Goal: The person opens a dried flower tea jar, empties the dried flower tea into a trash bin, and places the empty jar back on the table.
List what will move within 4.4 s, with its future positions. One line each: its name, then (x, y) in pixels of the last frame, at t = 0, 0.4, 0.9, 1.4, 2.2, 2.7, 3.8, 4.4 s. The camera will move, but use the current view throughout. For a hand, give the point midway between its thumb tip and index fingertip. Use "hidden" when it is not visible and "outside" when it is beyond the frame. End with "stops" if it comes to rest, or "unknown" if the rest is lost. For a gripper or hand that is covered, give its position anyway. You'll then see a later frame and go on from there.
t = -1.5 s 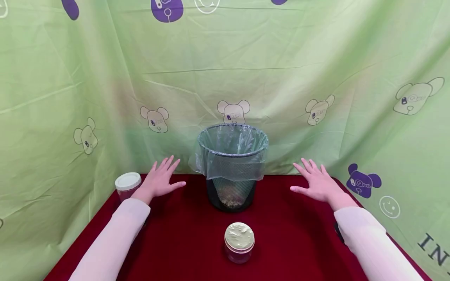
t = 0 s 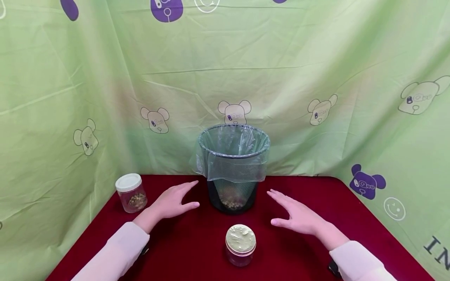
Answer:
clear jar of dried flower tea: (240, 255) (240, 255) (240, 255) (240, 255) (240, 254) (239, 245) (236, 223) (235, 221)
gold jar lid: (240, 239) (240, 239) (240, 239) (240, 239) (240, 239) (239, 228) (237, 208) (237, 206)
left hand: (202, 194) (212, 205) (226, 231) (236, 243) (242, 245) (243, 237) (241, 216) (241, 214)
right hand: (276, 209) (271, 219) (262, 229) (254, 238) (247, 240) (246, 230) (242, 210) (241, 209)

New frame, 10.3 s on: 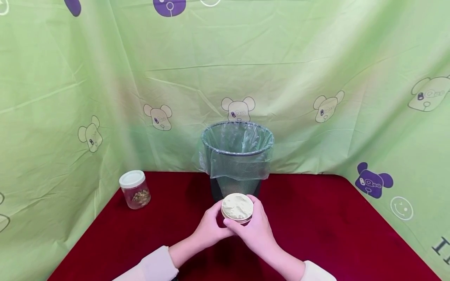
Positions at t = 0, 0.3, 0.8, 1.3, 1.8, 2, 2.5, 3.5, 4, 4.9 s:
clear jar of dried flower tea: (236, 221) (236, 221) (238, 229) (240, 230) (238, 225) (237, 222) (236, 222) (238, 228) (238, 227) (236, 222)

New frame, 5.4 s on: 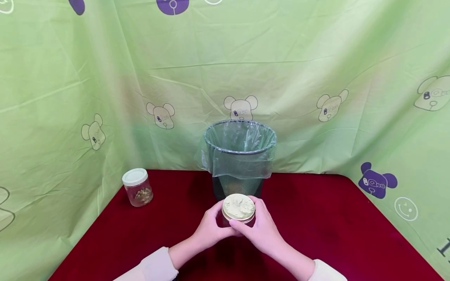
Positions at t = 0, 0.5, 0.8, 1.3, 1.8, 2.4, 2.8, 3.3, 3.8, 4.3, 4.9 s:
clear jar of dried flower tea: (237, 222) (239, 228) (240, 230) (238, 225) (237, 221) (235, 222) (236, 224) (238, 229) (239, 232) (239, 227) (237, 222)

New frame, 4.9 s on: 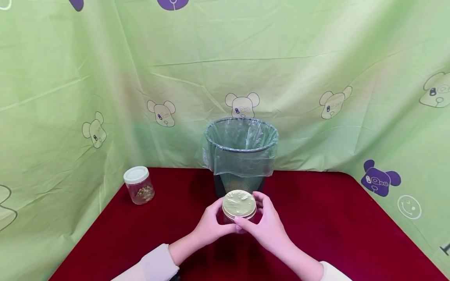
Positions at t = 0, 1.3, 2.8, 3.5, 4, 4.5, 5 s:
gold jar lid: (239, 204) (239, 206) (241, 204) (240, 206) (241, 208) (247, 197) (261, 189)
right hand: (249, 207) (247, 209) (247, 206) (244, 210) (243, 211) (251, 199) (263, 192)

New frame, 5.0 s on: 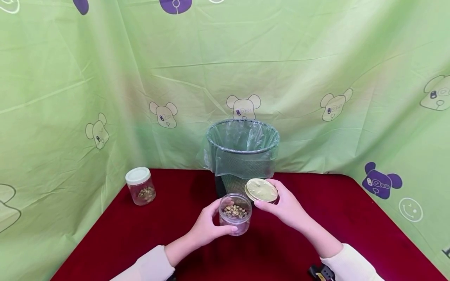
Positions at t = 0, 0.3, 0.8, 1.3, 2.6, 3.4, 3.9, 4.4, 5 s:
clear jar of dried flower tea: (236, 215) (233, 212) (230, 209) (228, 210) (227, 209) (228, 209) (227, 209) (226, 207) (224, 205)
gold jar lid: (262, 190) (266, 192) (264, 202) (261, 211) (254, 220) stops
left hand: (239, 214) (237, 213) (233, 211) (232, 210) (231, 210) (231, 210) (230, 209) (229, 208) (227, 206)
right hand: (264, 193) (269, 195) (269, 204) (266, 214) (259, 224) (261, 229) (264, 221) (275, 197) (292, 157)

